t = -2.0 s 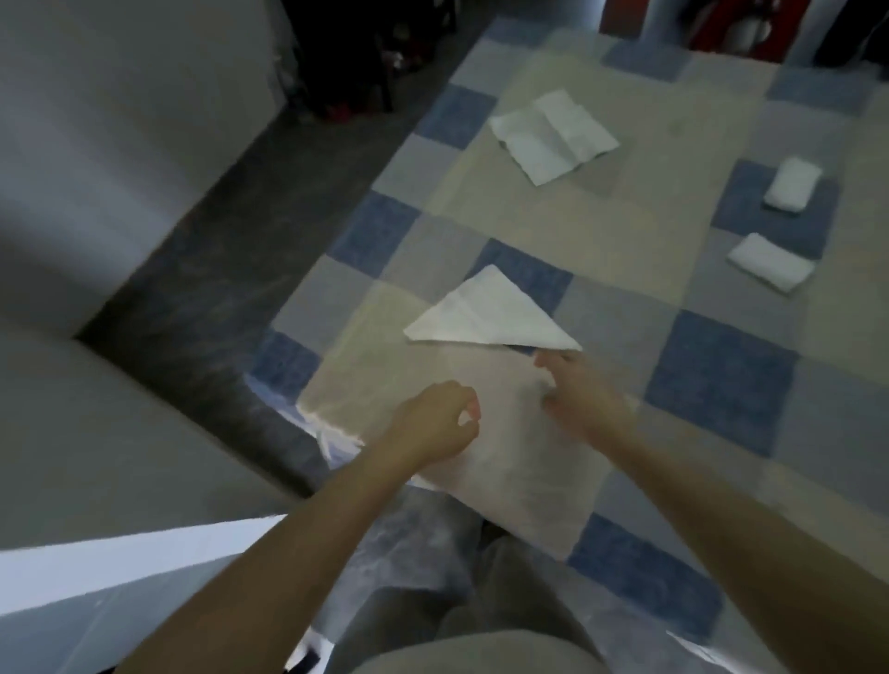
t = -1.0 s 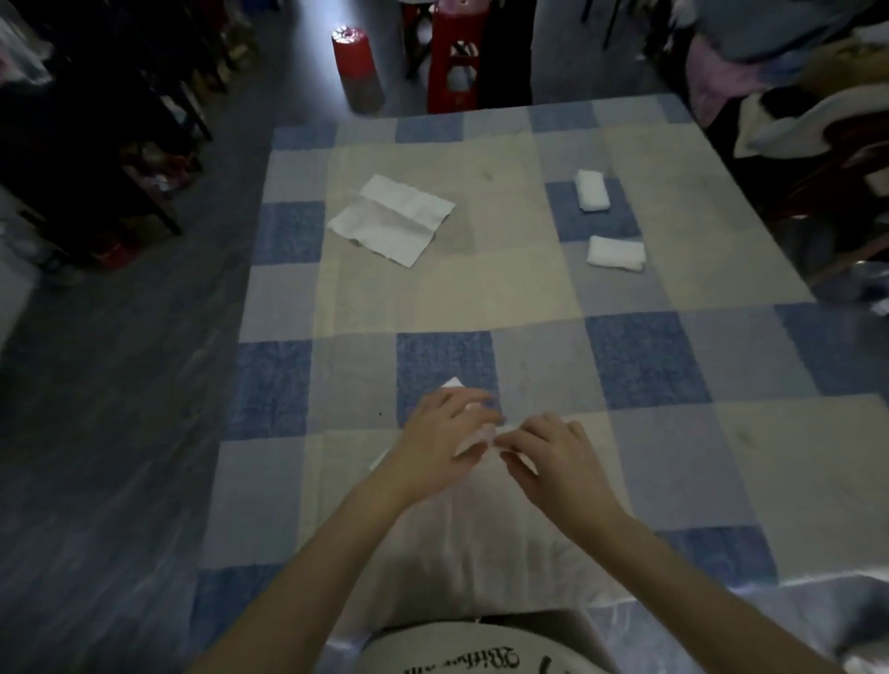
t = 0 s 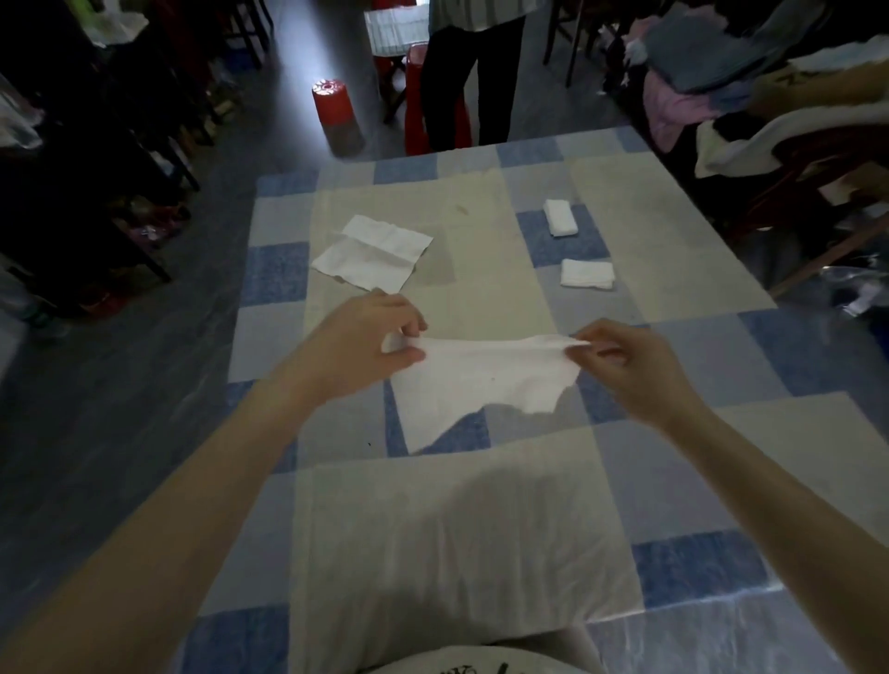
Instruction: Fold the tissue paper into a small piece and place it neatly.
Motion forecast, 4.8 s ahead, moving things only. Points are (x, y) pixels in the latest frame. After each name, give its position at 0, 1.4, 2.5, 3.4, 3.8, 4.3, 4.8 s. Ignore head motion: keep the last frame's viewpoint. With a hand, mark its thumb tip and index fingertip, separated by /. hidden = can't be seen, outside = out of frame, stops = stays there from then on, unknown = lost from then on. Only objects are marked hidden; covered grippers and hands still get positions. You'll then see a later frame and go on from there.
white tissue paper: (483, 378) (495, 480) (503, 478) (494, 479) (496, 482) (501, 481) (508, 463)
left hand: (420, 354)/(411, 342) (427, 461)/(419, 463) (490, 499)/(489, 449) (487, 503)/(465, 444) (490, 504)/(467, 444) (489, 500)/(469, 442) (526, 434)/(509, 425)
right hand: (572, 350)/(575, 351) (570, 480)/(581, 505) (567, 468)/(577, 471) (524, 490)/(541, 447) (521, 491)/(538, 453) (540, 477)/(556, 458) (544, 449)/(551, 449)

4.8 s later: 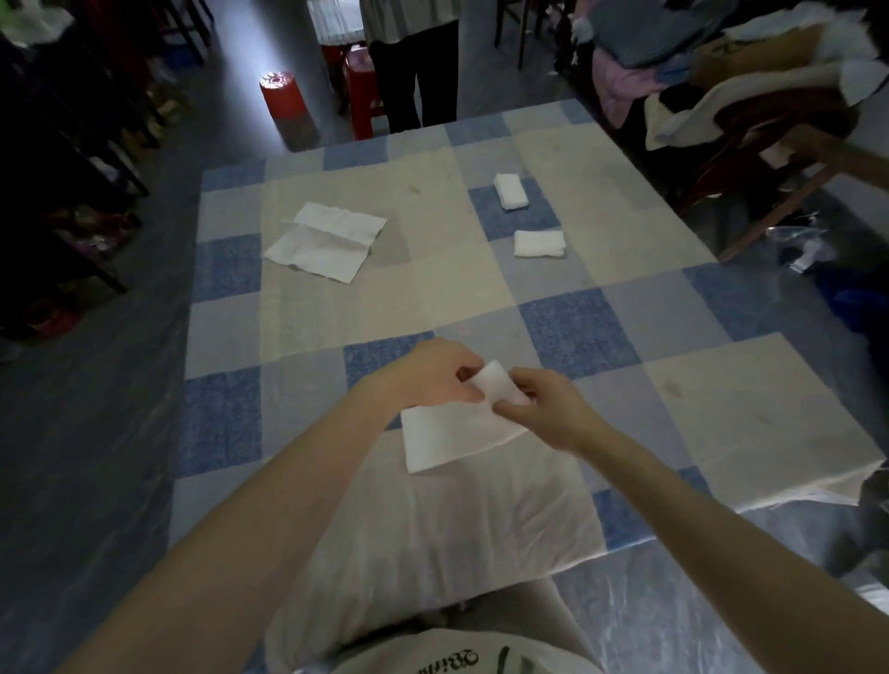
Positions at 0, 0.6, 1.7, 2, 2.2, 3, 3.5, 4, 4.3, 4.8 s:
white tissue paper: (463, 424) (513, 352) (506, 413) (508, 412) (516, 413) (499, 419) (507, 419) (512, 383) (529, 386) (514, 424)
left hand: (480, 396)/(465, 390) (500, 386)/(493, 379) (482, 414)/(459, 392) (478, 403)/(471, 394) (510, 423)/(504, 397) (499, 441)/(483, 400) (496, 428)/(454, 392) (492, 410)/(490, 405) (514, 406)/(505, 391) (477, 432)/(469, 405)
right hand: (499, 409)/(505, 407) (548, 392)/(551, 385) (525, 397)/(531, 389) (524, 397)/(531, 389) (522, 397)/(532, 391) (518, 419)/(503, 383) (501, 410)/(511, 389) (532, 377)/(541, 368) (548, 389)/(533, 367) (549, 409)/(547, 378)

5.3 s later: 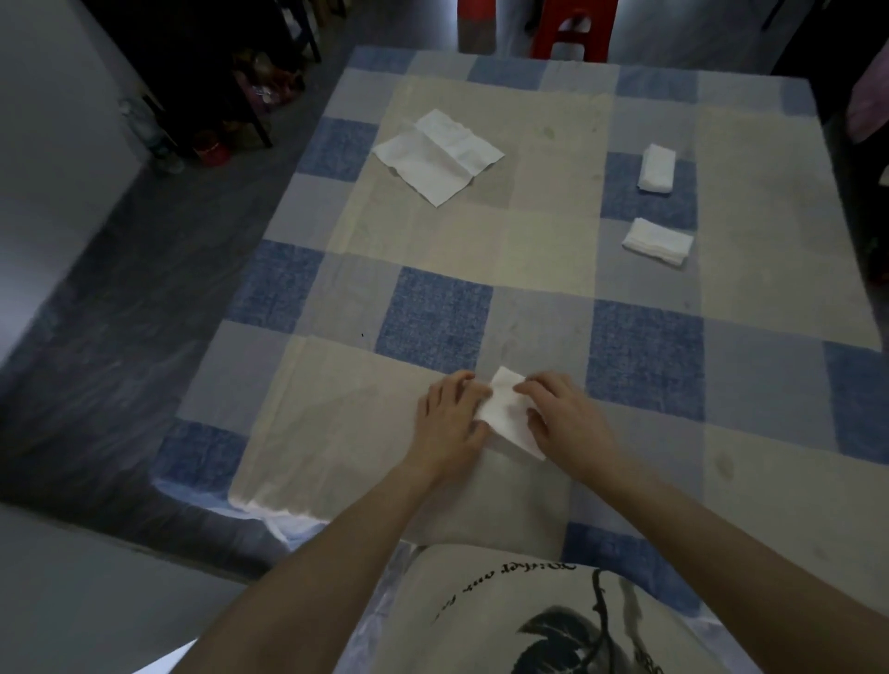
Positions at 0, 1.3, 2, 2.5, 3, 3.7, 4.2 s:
white tissue paper: (508, 411) (522, 382) (531, 357) (540, 393) (538, 388) (523, 396) (537, 395)
left hand: (483, 422)/(484, 392) (489, 358)/(485, 340) (513, 342)/(522, 329) (501, 360)/(492, 357) (505, 392)/(507, 376) (509, 406)/(525, 360) (517, 378)/(526, 340)
right hand: (531, 417)/(519, 395) (551, 364)/(549, 359) (557, 357)/(553, 354) (562, 372)/(566, 350) (540, 424)/(541, 414) (536, 397)/(532, 355) (549, 385)/(556, 364)

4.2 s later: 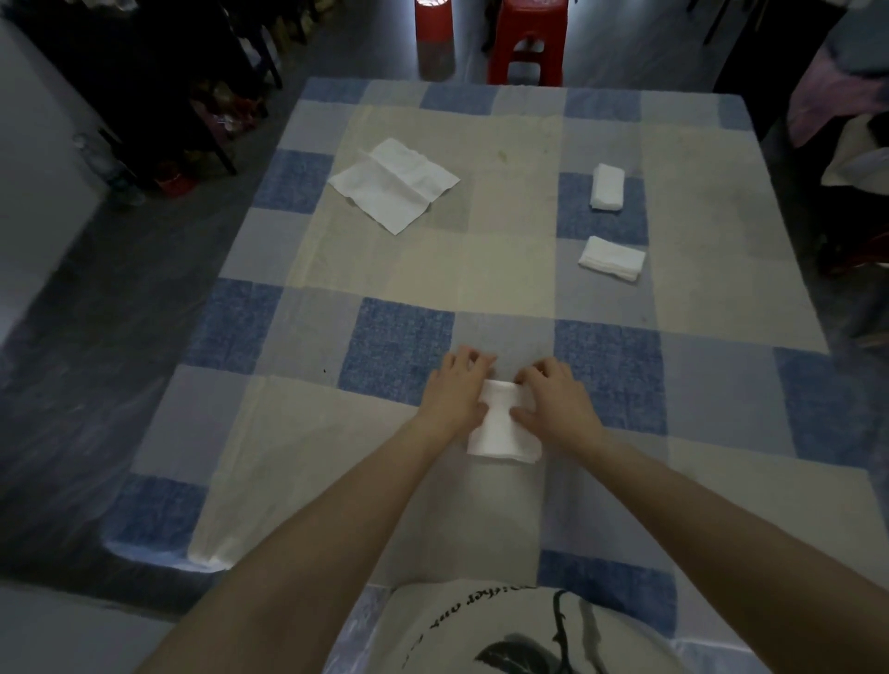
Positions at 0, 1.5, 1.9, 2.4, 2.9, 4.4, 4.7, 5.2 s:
white tissue paper: (503, 421) (500, 438) (499, 441) (488, 429) (496, 438) (547, 379) (590, 340) (589, 333)
left hand: (483, 405)/(490, 365) (470, 421)/(483, 414) (462, 437)/(477, 429) (478, 480)/(492, 445) (455, 483)/(484, 443) (521, 374)/(524, 370) (493, 370)/(494, 364) (452, 354)/(467, 359)
right hand: (514, 410)/(520, 388) (543, 441)/(525, 431) (536, 458)/(527, 444) (504, 440)/(497, 414) (513, 486)/(525, 445) (586, 387)/(598, 387) (621, 345)/(633, 349) (602, 336)/(595, 336)

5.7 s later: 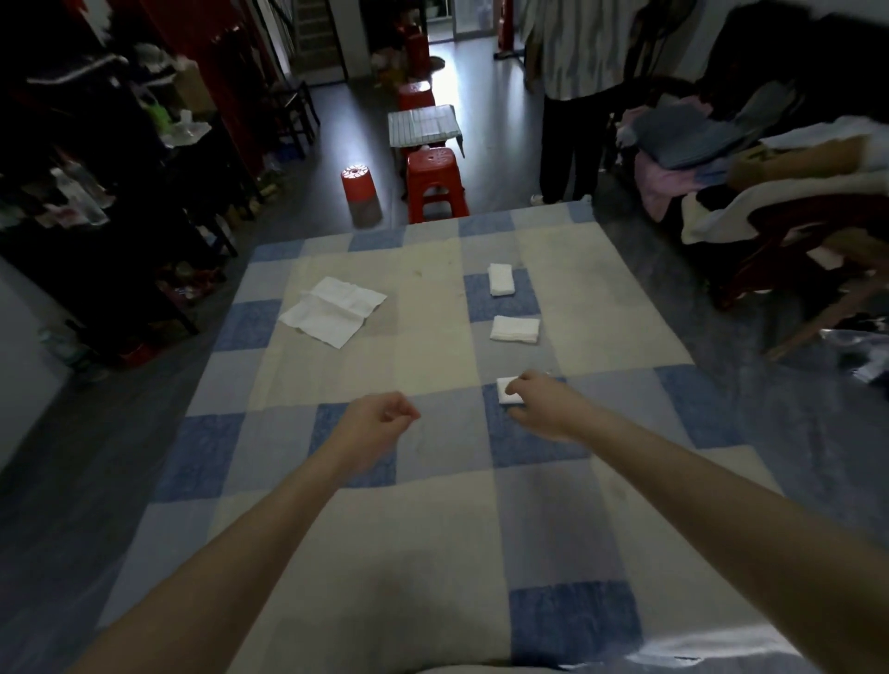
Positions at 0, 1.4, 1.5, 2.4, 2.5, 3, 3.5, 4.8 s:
white tissue paper: (508, 391) (532, 392) (534, 392) (534, 392) (534, 392) hidden hidden hidden
left hand: (409, 415)/(417, 420) outside outside outside outside outside outside outside
right hand: (511, 406)/(512, 396) outside outside outside outside outside outside outside

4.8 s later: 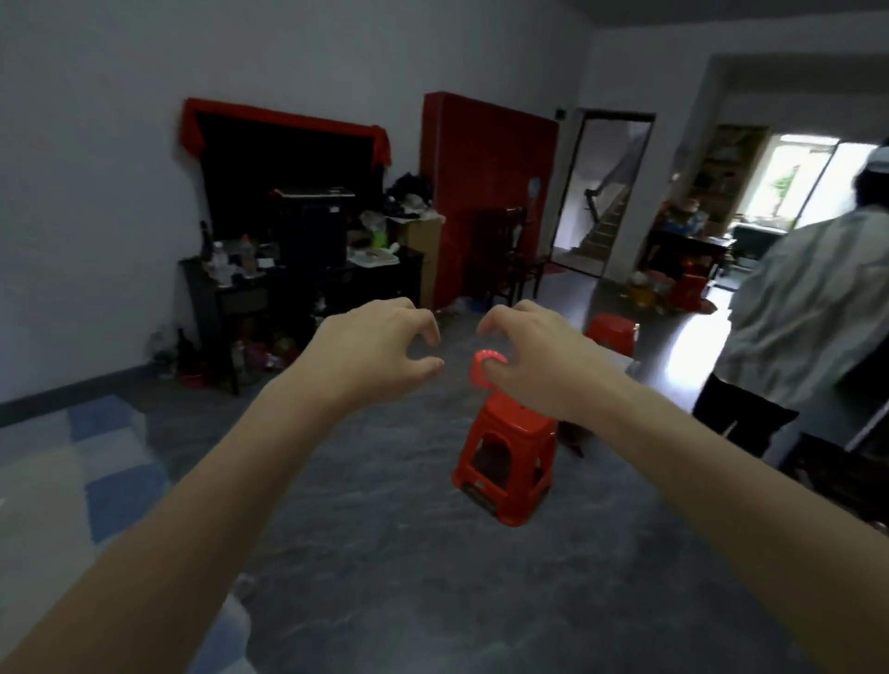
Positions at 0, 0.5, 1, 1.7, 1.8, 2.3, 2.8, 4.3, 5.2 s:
left hand: (449, 358)/(442, 342) (279, 336)/(271, 333) (287, 262)/(281, 263) (171, 227)/(162, 230) (142, 212)/(134, 215) (52, 224)/(41, 229) outside outside outside
right hand: (474, 354)/(473, 324) (291, 318)/(283, 298) (294, 248)/(282, 235) (185, 224)/(169, 214) (147, 214)/(131, 202) (53, 216)/(38, 209) outside outside outside

